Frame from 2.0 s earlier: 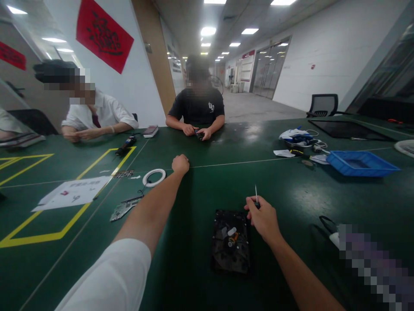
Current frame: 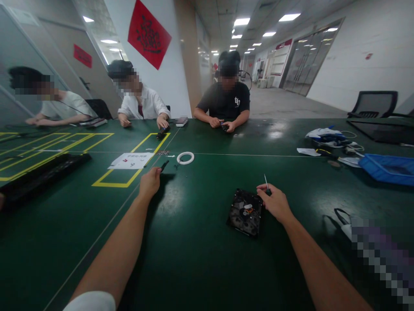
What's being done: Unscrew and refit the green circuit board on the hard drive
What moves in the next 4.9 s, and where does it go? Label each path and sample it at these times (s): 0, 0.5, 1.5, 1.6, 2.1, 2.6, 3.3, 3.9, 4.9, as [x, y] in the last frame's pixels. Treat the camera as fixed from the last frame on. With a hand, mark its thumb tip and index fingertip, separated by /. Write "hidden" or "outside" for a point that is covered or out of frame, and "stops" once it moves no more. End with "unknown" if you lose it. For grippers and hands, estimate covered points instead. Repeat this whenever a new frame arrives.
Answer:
black hard drive: [246, 213] [246, 213] [242, 214] [242, 215] [230, 217] [229, 229] [232, 224] [232, 220] [232, 216]
green circuit board: [163, 167] [144, 171] [184, 176] [185, 175] [199, 178] [230, 201] [244, 202] stops
small screwdriver: [268, 189] [267, 190] [266, 196] [267, 197] [255, 202] [255, 202] [267, 209] [268, 209] [265, 205]
left hand: [159, 171]/[160, 170] [143, 177]/[141, 172] [179, 178]/[182, 173] [182, 178]/[185, 174] [193, 185]/[198, 179] [223, 210]/[225, 205] [233, 239]/[230, 203] [230, 231]/[231, 202] [227, 226]/[231, 200]
right hand: [259, 190]/[258, 189] [258, 191]/[257, 190] [257, 194]/[259, 198] [258, 197]/[258, 200] [252, 206]/[253, 212] [240, 212]/[239, 201] [255, 200]/[256, 198] [257, 200]/[259, 199] [255, 199]/[255, 189]

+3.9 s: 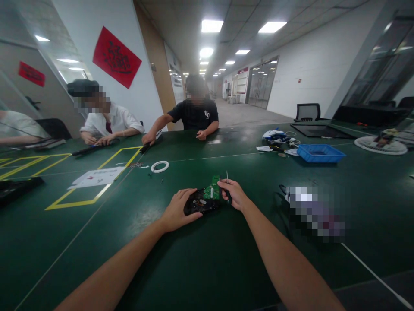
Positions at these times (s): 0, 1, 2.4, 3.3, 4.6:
green circuit board: [213, 189] [212, 191] [208, 196] stops
left hand: [199, 214]/[198, 190] [197, 210]/[198, 188] [206, 210]/[201, 187] [208, 207]/[209, 200] [208, 206]/[209, 205]
right hand: [218, 182]/[221, 183] [217, 183]/[219, 177] [212, 188]/[213, 180] [214, 188]/[214, 181] [213, 191]/[213, 183]

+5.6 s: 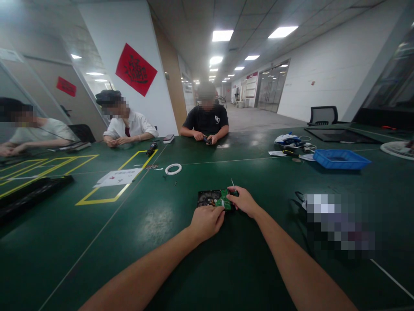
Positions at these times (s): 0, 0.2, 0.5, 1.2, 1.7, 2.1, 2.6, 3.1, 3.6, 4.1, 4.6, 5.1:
left hand: [223, 213]/[223, 213] [223, 213]/[223, 212] [223, 213]/[223, 212] [223, 213]/[223, 211] [223, 213]/[223, 211] [223, 214]/[224, 212] [223, 213]/[223, 212] [215, 204]/[216, 202] [182, 185]/[182, 178] [177, 184]/[180, 183] stops

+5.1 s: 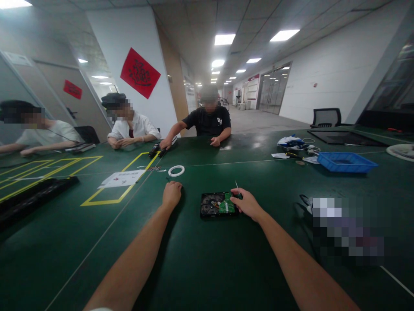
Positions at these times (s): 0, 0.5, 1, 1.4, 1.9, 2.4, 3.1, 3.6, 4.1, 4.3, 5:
left hand: [179, 186]/[182, 186] [179, 187]/[183, 186] [178, 186]/[183, 183] [177, 185]/[182, 183] [193, 181]/[197, 179] [226, 203]/[230, 203] [229, 207]/[232, 209] [228, 207]/[231, 211] [227, 203]/[230, 205] [228, 205]/[230, 207] [230, 209]/[230, 211]

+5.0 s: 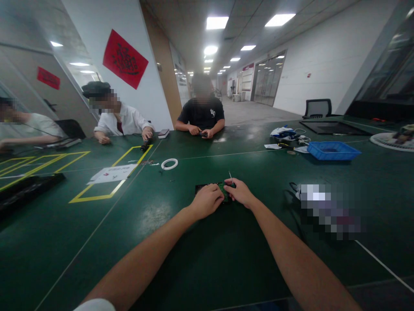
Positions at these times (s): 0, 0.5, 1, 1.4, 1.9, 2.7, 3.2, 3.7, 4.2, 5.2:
black hard drive: [216, 192] [216, 192] [216, 192] [219, 192] [216, 195] [216, 195] [211, 192] [210, 191] [212, 200] [218, 202]
green circuit board: [224, 192] [224, 192] [224, 192] [228, 194] [222, 195] [222, 194] [217, 191] [216, 188] [216, 190] [220, 191]
small screwdriver: [232, 182] [233, 183] [233, 182] [234, 180] [236, 182] [234, 180] [236, 180] [237, 178] [242, 177] [236, 175]
left hand: [223, 198]/[223, 200] [222, 199]/[224, 201] [223, 200]/[225, 202] [221, 196]/[223, 194] [215, 206]/[211, 185] [216, 205]/[211, 184] [213, 201]/[208, 181] [216, 200]/[206, 183] [200, 187]/[202, 186] [203, 198]/[213, 185]
right hand: [225, 187]/[225, 182] [225, 186]/[225, 182] [226, 187]/[225, 182] [227, 184]/[228, 181] [232, 187]/[235, 179] [233, 183]/[236, 177] [233, 181]/[235, 175] [235, 180]/[237, 173] [240, 175]/[248, 166] [234, 179]/[236, 165]

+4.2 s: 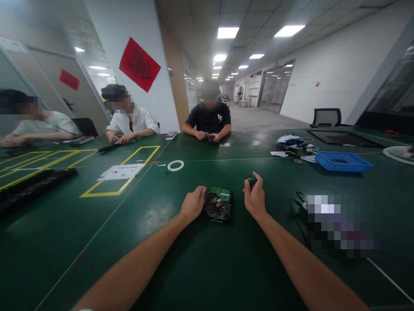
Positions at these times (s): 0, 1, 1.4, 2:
small screwdriver: [248, 183] [242, 181] stops
left hand: [205, 190]/[207, 190] [208, 202]/[218, 189] stops
right hand: [246, 182]/[254, 172] [240, 185]/[242, 171] [240, 185]/[249, 172] [237, 187]/[245, 173]

